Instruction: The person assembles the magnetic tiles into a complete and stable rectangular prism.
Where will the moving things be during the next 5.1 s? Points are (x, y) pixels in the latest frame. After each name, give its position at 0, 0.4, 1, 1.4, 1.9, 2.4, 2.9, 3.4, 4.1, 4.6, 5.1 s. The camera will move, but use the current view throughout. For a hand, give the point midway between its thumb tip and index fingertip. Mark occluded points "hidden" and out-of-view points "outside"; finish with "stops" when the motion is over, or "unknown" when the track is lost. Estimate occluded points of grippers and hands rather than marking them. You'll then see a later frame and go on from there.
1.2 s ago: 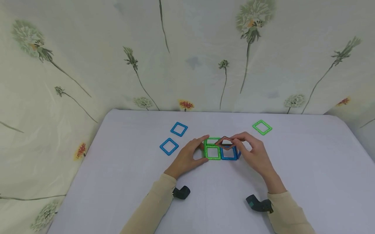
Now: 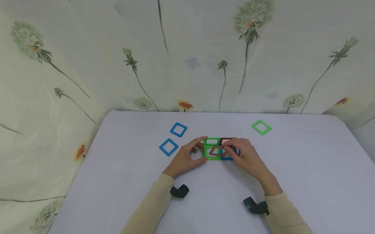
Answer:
brown square magnetic tile: (219, 151) (216, 153) (215, 155) (214, 156) stops
right hand: (229, 148) (227, 149) (225, 151) (224, 152) stops

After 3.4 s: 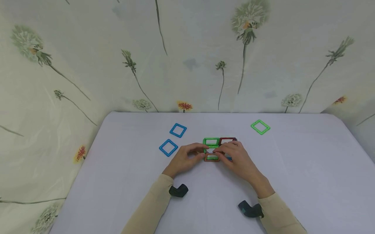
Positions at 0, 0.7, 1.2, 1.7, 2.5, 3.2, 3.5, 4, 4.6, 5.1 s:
right hand: (222, 153) (221, 154) (222, 154) (222, 154) (222, 153) (237, 141) (249, 136) (260, 132) (260, 136) (260, 137)

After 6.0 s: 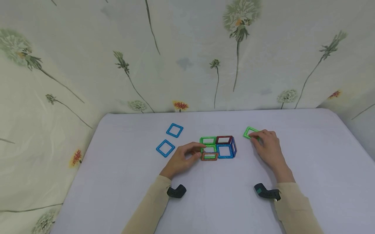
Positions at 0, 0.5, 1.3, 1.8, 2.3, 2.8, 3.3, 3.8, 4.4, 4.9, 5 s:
green square magnetic tile: (253, 133) (251, 132) (256, 129) (254, 128) (243, 134) (235, 140) (231, 147) (229, 150) (228, 151) stops
right hand: (256, 137) (260, 133) (267, 125) (266, 124) (254, 129) (245, 135) (239, 141) (238, 144) (236, 145) stops

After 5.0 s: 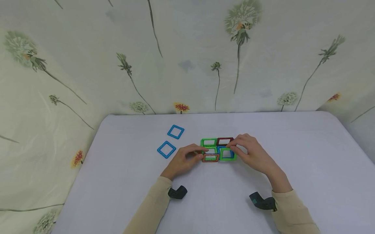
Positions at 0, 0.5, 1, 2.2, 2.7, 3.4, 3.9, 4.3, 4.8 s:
right hand: (236, 148) (235, 149) (234, 150) (234, 152) (238, 143) (242, 154) (239, 158) stops

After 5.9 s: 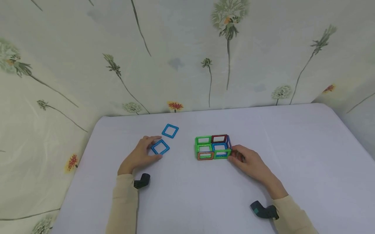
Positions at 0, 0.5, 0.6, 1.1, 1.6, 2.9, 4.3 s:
blue square magnetic tile: (160, 148) (158, 139) (160, 137) (176, 134) (191, 133) (220, 138) (222, 142)
left hand: (170, 146) (168, 139) (170, 138) (183, 139) (198, 140) (225, 144) (228, 146)

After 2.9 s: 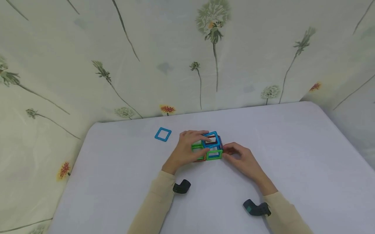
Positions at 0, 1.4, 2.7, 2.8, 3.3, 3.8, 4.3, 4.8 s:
left hand: (216, 145) (219, 147) (219, 147) (218, 147) (217, 146) (193, 130) (173, 128) (173, 131)

